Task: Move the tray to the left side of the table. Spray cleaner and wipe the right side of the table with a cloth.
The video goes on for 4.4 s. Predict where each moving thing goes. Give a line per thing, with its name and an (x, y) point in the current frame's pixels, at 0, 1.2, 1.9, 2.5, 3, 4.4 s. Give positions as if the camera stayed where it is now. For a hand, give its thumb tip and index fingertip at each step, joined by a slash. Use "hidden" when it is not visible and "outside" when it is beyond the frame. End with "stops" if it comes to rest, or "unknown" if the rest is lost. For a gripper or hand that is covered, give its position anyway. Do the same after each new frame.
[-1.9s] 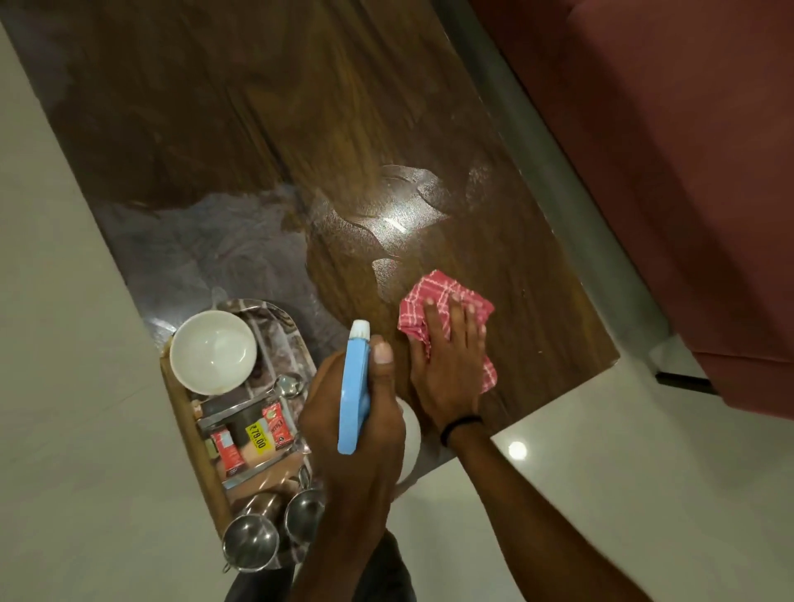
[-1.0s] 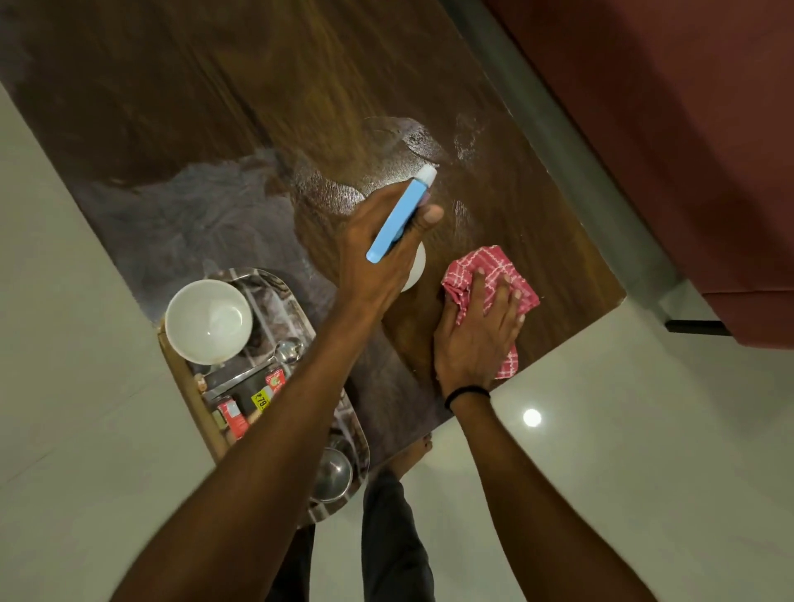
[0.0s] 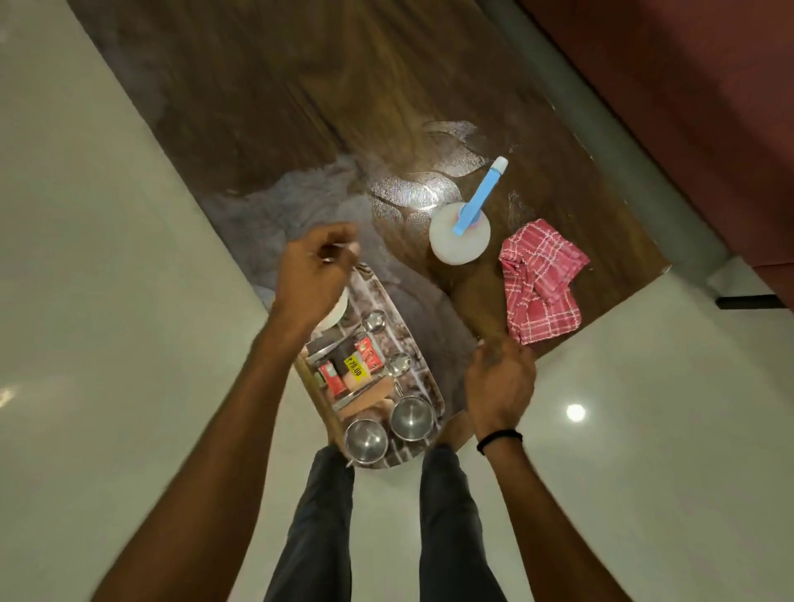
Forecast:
white spray bottle with blue trigger head: (464, 226) (464, 226) (464, 226) (464, 226) (464, 226) (362, 418)
patterned serving tray with bowl, cups and spoons: (366, 366) (340, 352) (240, 190) (210, 149) stops
left hand: (354, 248)/(356, 230) (280, 258)/(283, 259) (164, 110)/(172, 104) (140, 87)/(151, 78) (194, 74)/(202, 54) (392, 353)/(382, 360)
right hand: (479, 343)/(488, 339) (436, 396)/(418, 405) (329, 220)/(317, 237) (302, 178)/(280, 196) (405, 291)/(384, 299) (507, 267)/(535, 245)

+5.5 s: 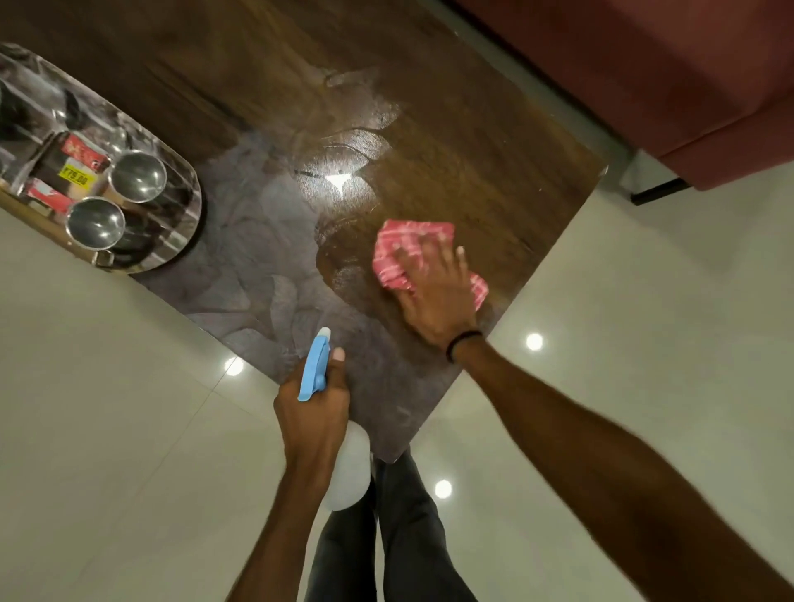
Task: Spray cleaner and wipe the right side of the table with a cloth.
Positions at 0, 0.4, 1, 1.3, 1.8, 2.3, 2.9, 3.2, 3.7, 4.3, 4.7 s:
white spray bottle with blue trigger head: (335, 428) (325, 434) (298, 464) (279, 467) (253, 451) (246, 412) (240, 416) (222, 429) (199, 440) (178, 445) (202, 388)
red checked cloth: (424, 262) (455, 283) (439, 337) (374, 327) (329, 323) (327, 283) (274, 167) (296, 165) (285, 216) (228, 319) (331, 228)
left hand: (338, 354)/(326, 365) (327, 360)/(318, 374) (285, 391)/(281, 402) (255, 394)/(254, 408) (225, 385)/(228, 402) (209, 346)/(211, 356) (193, 354)/(190, 366) (166, 365)/(177, 380) (140, 380)/(148, 393) (121, 384)/(142, 392) (162, 325)/(167, 325)
right hand: (395, 281)/(405, 243) (427, 301)/(439, 265) (408, 352)/(430, 313) (347, 353)/(356, 311) (293, 349)/(304, 303) (298, 309)/(300, 264) (249, 191)/(242, 154) (267, 187)/(269, 153) (253, 234)/(266, 196) (205, 352)/(191, 311) (300, 245)/(310, 209)

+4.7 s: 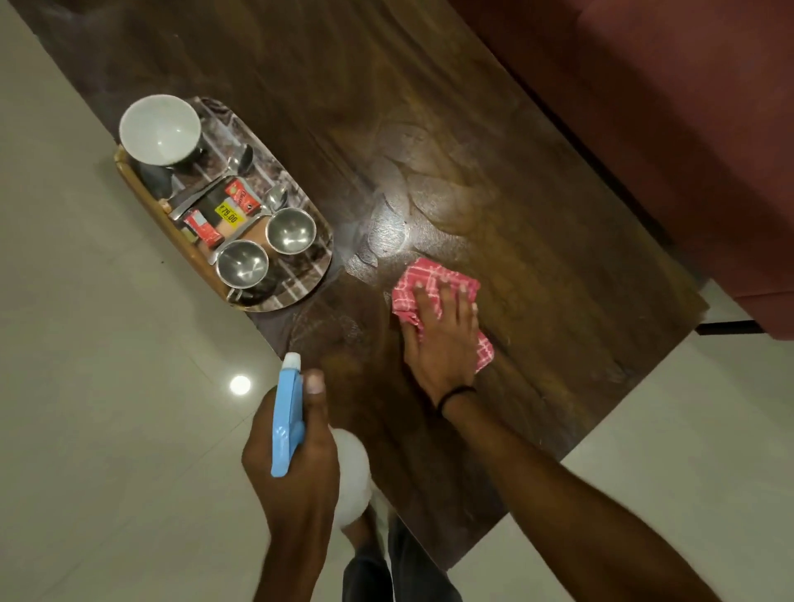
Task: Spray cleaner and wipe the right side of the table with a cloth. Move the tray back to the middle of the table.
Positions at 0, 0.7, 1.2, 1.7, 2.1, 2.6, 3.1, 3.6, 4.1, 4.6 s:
white spray bottle with blue trigger head: (316, 453) (424, 307) (416, 317) stops
red checked cloth: (440, 308) (514, 335) (511, 348) stops
patterned serving tray with bowl, cups and spoons: (227, 206) (227, 206) (227, 206) (227, 206) (227, 208) (235, 216) (265, 177) (337, 124) (341, 118) (340, 112)
left hand: (315, 389)/(305, 383) (463, 280)/(445, 263) (428, 336)/(388, 277) (177, 264)/(184, 249) (61, 79)/(72, 95) (162, 108)/(165, 110) (182, 70)/(193, 74) (263, 34)/(273, 30) (275, 32)/(282, 28) (274, 33)/(283, 28)
right hand: (410, 318)/(424, 285) (481, 337)/(503, 310) (485, 349)/(499, 330) (335, 396)/(334, 384) (300, 279)/(304, 278) (315, 270)/(313, 274) (350, 236)/(350, 235) (418, 169)/(422, 182) (418, 172)/(421, 179) (416, 168)/(417, 170)

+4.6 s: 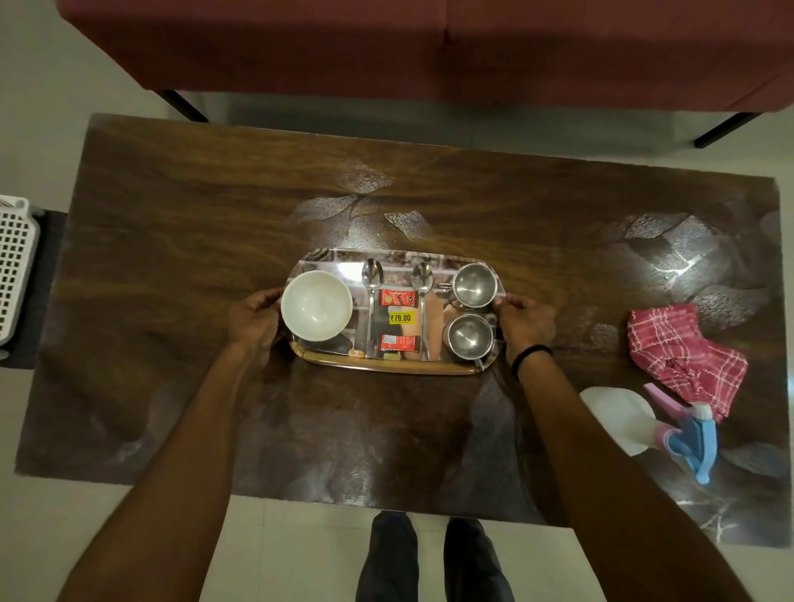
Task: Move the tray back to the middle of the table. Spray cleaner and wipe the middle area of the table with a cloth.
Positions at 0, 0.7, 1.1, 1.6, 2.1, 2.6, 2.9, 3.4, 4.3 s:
white spray bottle with blue trigger head: (641, 428) (641, 428) (641, 428) (641, 428) (601, 530) outside outside outside (519, 575)
red checked cloth: (685, 357) (685, 357) (685, 357) (684, 354) (683, 360) (666, 372) (590, 394) (529, 436) (671, 459)
left hand: (288, 302)/(288, 290) (310, 312)/(302, 290) (615, 472)/(611, 374) (719, 428)/(643, 378) (617, 471)/(609, 483) (513, 536)/(495, 548) (491, 541)/(483, 555) (412, 554)/(413, 579) (548, 517)/(536, 532)
right hand: (491, 297)/(495, 298) (542, 260)/(545, 249) (744, 283)/(727, 273) (639, 379)/(664, 326) (629, 373)/(656, 331) (607, 381)/(635, 345) (538, 403)/(555, 367) (496, 473)/(498, 431) (635, 459)/(646, 428)

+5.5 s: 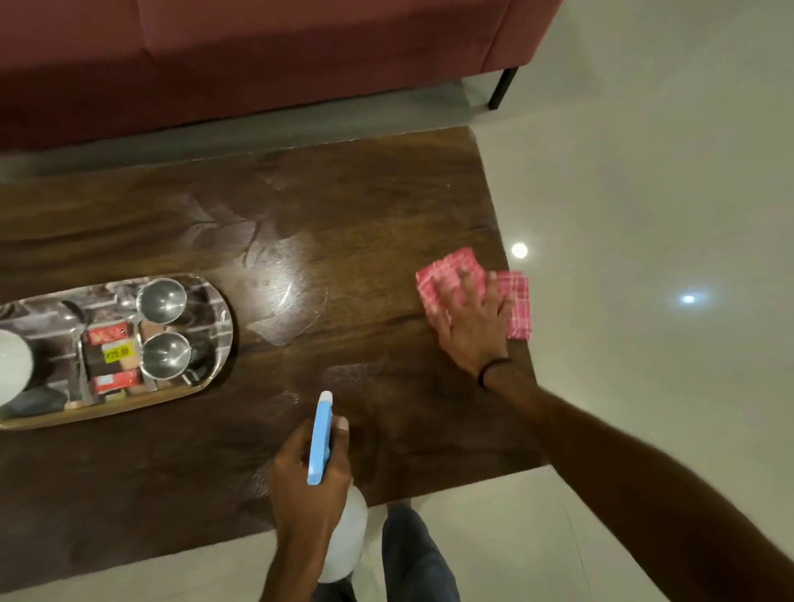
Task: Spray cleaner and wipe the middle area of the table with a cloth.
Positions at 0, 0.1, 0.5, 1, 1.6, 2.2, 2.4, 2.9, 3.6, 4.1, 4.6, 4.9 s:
white spray bottle with blue trigger head: (333, 496) (322, 492) (281, 489) (215, 533) outside outside outside outside outside outside outside outside
red checked cloth: (473, 294) (464, 244) (466, 202) (372, 266) (231, 444) outside outside outside outside outside outside outside
left hand: (345, 427)/(331, 433) (330, 425)/(318, 435) (282, 423)/(276, 436) (207, 455)/(220, 470) outside outside outside outside outside outside outside outside
right hand: (437, 310)/(443, 278) (420, 242)/(433, 217) (419, 202)/(432, 176) (321, 293)/(327, 265) (172, 520)/(166, 484) outside outside outside outside outside outside outside

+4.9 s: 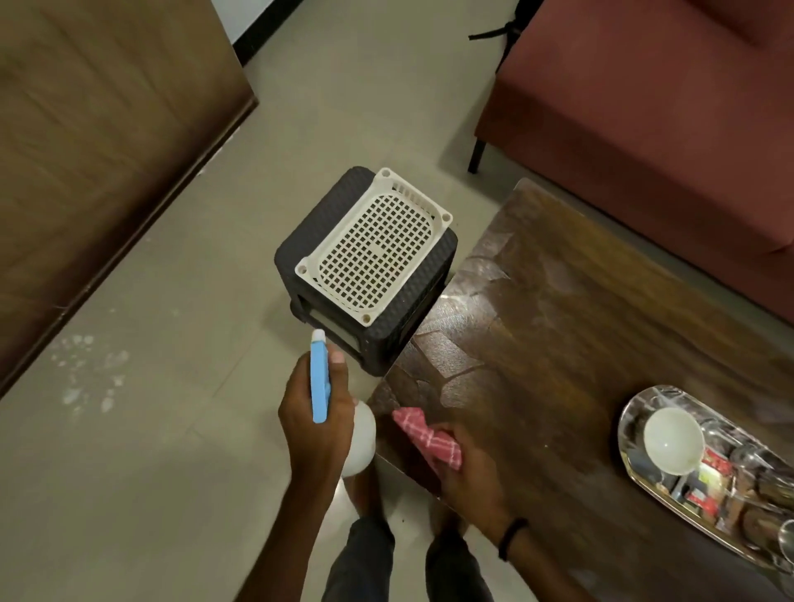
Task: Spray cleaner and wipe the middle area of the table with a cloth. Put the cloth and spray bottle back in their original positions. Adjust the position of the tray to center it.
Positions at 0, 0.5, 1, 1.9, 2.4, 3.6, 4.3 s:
white spray bottle with blue trigger head: (340, 416) (353, 297) (348, 248) (351, 256) (358, 259) hidden hidden
red checked cloth: (427, 439) (471, 306) (394, 222) (383, 224) (382, 231) stops
left hand: (341, 358)/(334, 365) (366, 260)/(317, 254) (350, 215)/(315, 220) (368, 242)/(318, 228) (387, 304)/(331, 293) (637, 427)/(633, 409) (623, 433)/(625, 412)
right hand: (427, 450)/(427, 432) (471, 298)/(472, 271) (385, 210)/(391, 203) (365, 259)/(358, 226) (424, 271)/(419, 266) outside (792, 541)/outside

